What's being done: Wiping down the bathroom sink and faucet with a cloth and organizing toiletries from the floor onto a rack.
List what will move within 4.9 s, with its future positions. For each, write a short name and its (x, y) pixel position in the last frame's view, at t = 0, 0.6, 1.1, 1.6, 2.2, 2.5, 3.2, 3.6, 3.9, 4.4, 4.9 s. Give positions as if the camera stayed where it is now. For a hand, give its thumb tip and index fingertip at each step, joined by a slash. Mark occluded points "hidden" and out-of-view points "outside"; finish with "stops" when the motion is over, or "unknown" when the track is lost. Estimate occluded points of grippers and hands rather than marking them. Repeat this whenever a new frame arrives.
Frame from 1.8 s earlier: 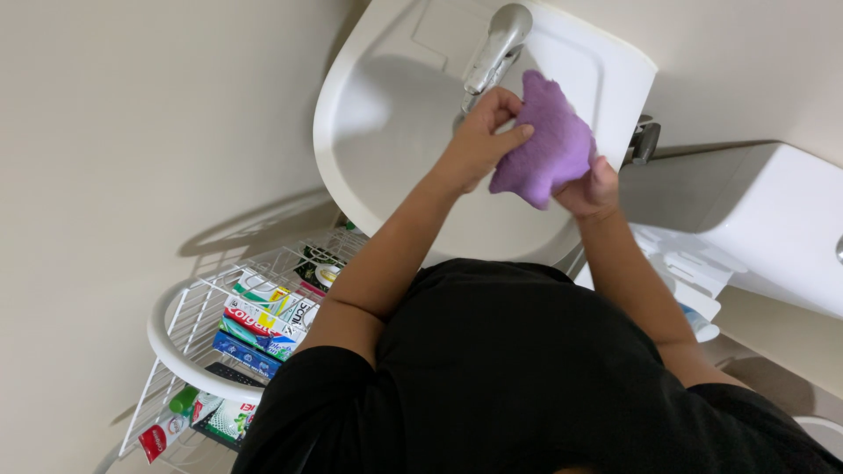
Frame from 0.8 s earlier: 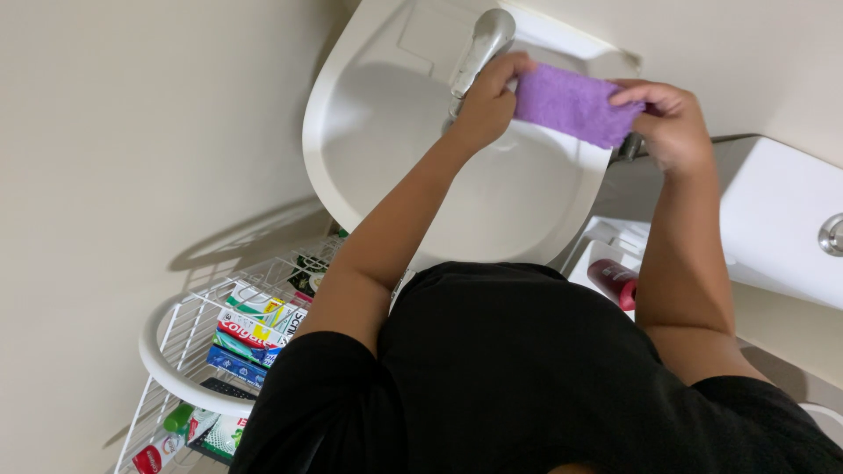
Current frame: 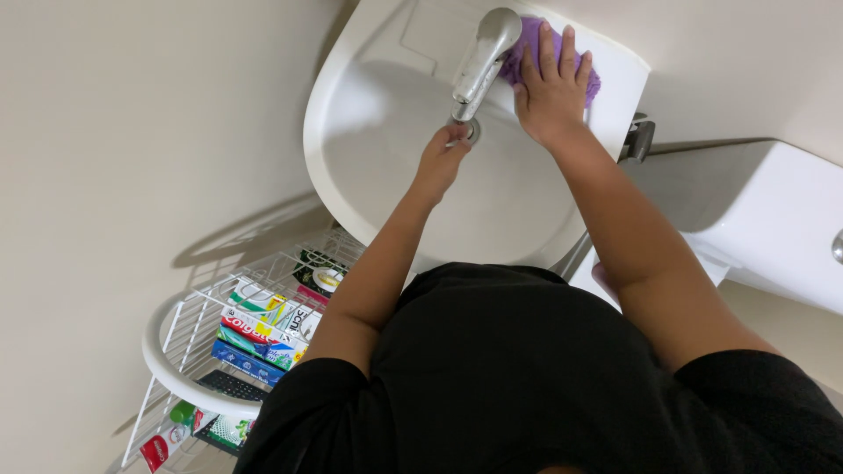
purple cloth: (549, 62) (499, 92) (458, 79) (456, 94) (513, 79) (467, 37) (477, 21) (503, 64) (471, 27) (511, 45) (530, 47)
left hand: (465, 145)/(466, 131) (436, 153)/(434, 133) (441, 143)/(437, 121) (412, 156)/(414, 137) (445, 127)/(432, 96) (448, 99)/(456, 89) (456, 105)/(463, 101) (469, 103)/(457, 74) (469, 106)/(459, 74) (469, 118)/(450, 82) (469, 118)/(452, 82)
right hand: (519, 86)/(528, 45) (493, 115)/(486, 87) (457, 107)/(448, 81) (472, 110)/(457, 88) (529, 76)/(524, 30) (470, 68)/(453, 40) (491, 32)/(472, 4) (502, 61)/(519, 35) (464, 48)/(458, 29) (515, 16)/(503, 18) (517, 80)/(512, 45)

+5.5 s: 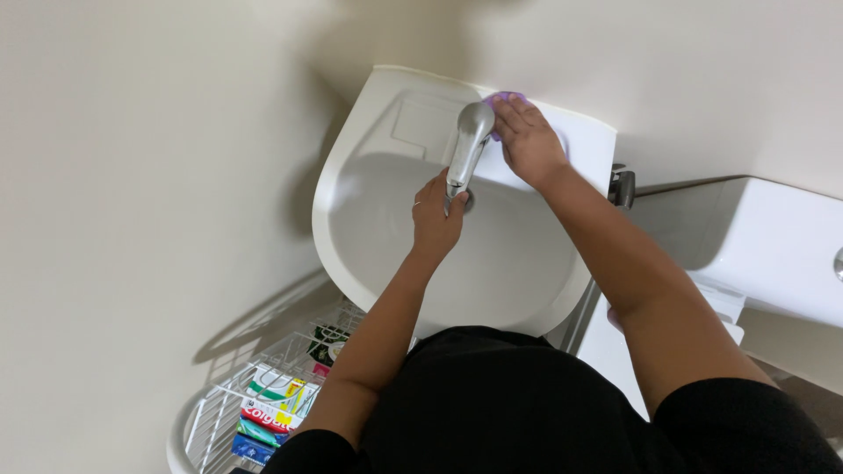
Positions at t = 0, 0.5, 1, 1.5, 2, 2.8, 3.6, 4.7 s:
purple cloth: (507, 108) (544, 144) (558, 156) (601, 185) (547, 183) (487, 174) (518, 180) (407, 142)
left hand: (468, 193)/(450, 169) (467, 188)/(451, 167) (492, 233)/(466, 215) (515, 238)/(500, 225) (505, 248)/(493, 240) (479, 257)/(467, 248) (473, 266)/(467, 261) (381, 260)/(382, 252)
right hand: (501, 133)/(492, 113) (542, 146)/(533, 121) (565, 160)/(555, 133) (612, 175)/(627, 145) (547, 198)/(531, 183) (459, 191)/(434, 163) (527, 194)/(511, 172) (397, 145)/(387, 122)

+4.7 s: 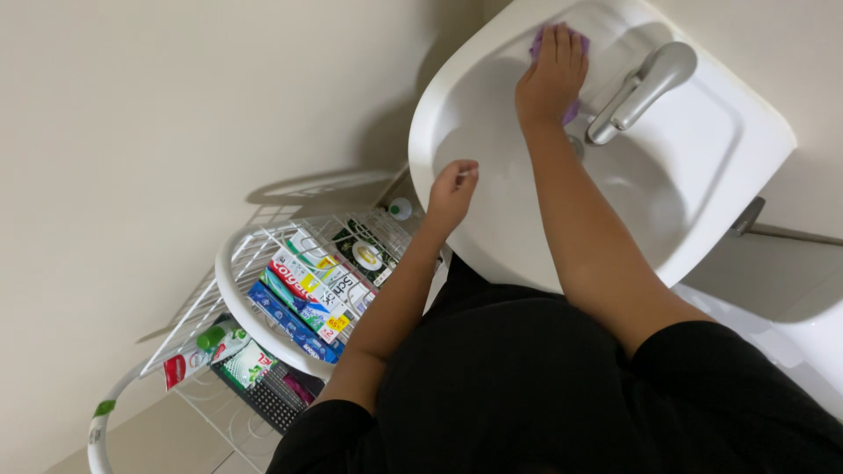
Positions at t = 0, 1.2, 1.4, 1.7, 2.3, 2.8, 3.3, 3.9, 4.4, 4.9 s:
purple cloth: (556, 59) (454, 170) (450, 136) (466, 121) (509, 243) (491, 233) (477, 222) (637, 249) (636, 252) (487, 232)
right hand: (542, 58)/(549, 26) (449, 187)/(445, 152) (445, 153)/(450, 121) (468, 108)/(489, 83) (504, 242)/(487, 223) (467, 212)/(452, 190) (457, 202)/(444, 182) (591, 257)/(587, 242) (590, 263)/(583, 246) (463, 207)/(456, 192)

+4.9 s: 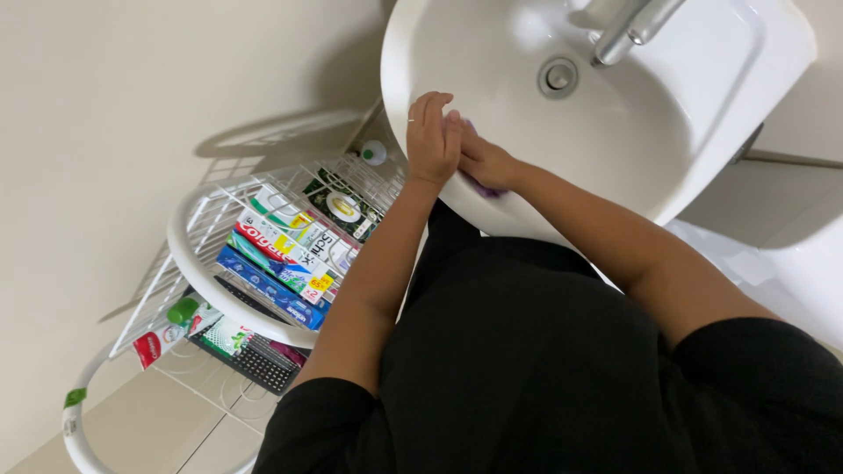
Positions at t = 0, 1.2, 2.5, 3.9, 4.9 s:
purple cloth: (479, 180) hidden (398, 38) (743, 92) (779, 45)
left hand: (454, 115)/(451, 98) (467, 118)/(466, 122) (452, 129)/(436, 100) (596, 187)/(601, 167) (590, 183)/(596, 166)
right hand: (453, 154)/(443, 135) outside (406, 71)/(380, 60) (713, 117)/(720, 88) (735, 49)/(758, 7)

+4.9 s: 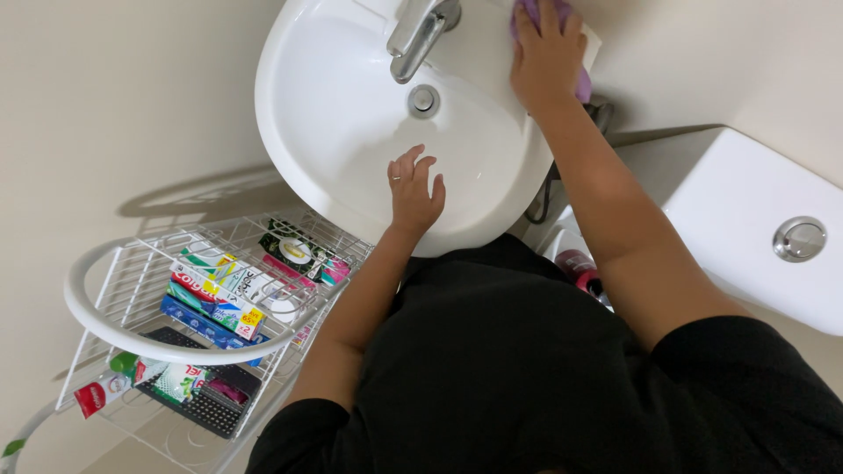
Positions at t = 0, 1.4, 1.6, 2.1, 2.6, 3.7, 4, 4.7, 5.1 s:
purple cloth: (551, 33) (506, 254) (464, 295) (426, 358) (444, 398) outside outside outside outside
left hand: (438, 179)/(434, 162) (434, 257)/(433, 247) (413, 302)/(413, 290) (423, 345)/(423, 329) (448, 379)/(441, 345) outside outside/(500, 471) (459, 473)/(468, 468) (445, 442)/(465, 437)
right hand: (520, 44)/(518, 7) (519, 245)/(520, 230) (472, 293)/(480, 273) (443, 357)/(443, 338) (462, 403)/(462, 382) outside outside outside outside

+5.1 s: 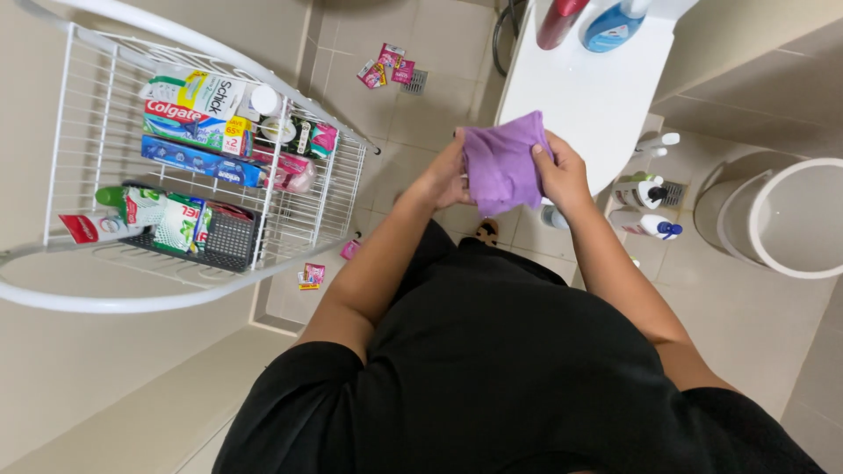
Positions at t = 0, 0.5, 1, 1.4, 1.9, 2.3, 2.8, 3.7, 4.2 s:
purple cloth: (504, 163) (427, 139) (428, 110) (437, 110) (436, 91) (441, 92) (442, 91) (443, 105) (443, 104)
small pink sachet: (403, 72) (403, 72) (403, 72) (403, 72) (403, 72) (403, 72) (411, 72) (410, 95) (410, 100)
left hand: (461, 125)/(487, 150) (410, 111)/(425, 136) (414, 98)/(422, 107) (426, 104)/(430, 108) (419, 95)/(420, 96) (414, 87)/(409, 72) (418, 88)/(410, 80) (415, 102)/(410, 95) (410, 108)/(406, 107)
right hand: (536, 148)/(535, 130) (407, 138)/(428, 120) (426, 101)/(427, 100) (437, 101)/(442, 100) (438, 87)/(443, 83) (442, 90)/(444, 85) (443, 88)/(444, 83) (445, 102)/(447, 97) (446, 102)/(448, 96)

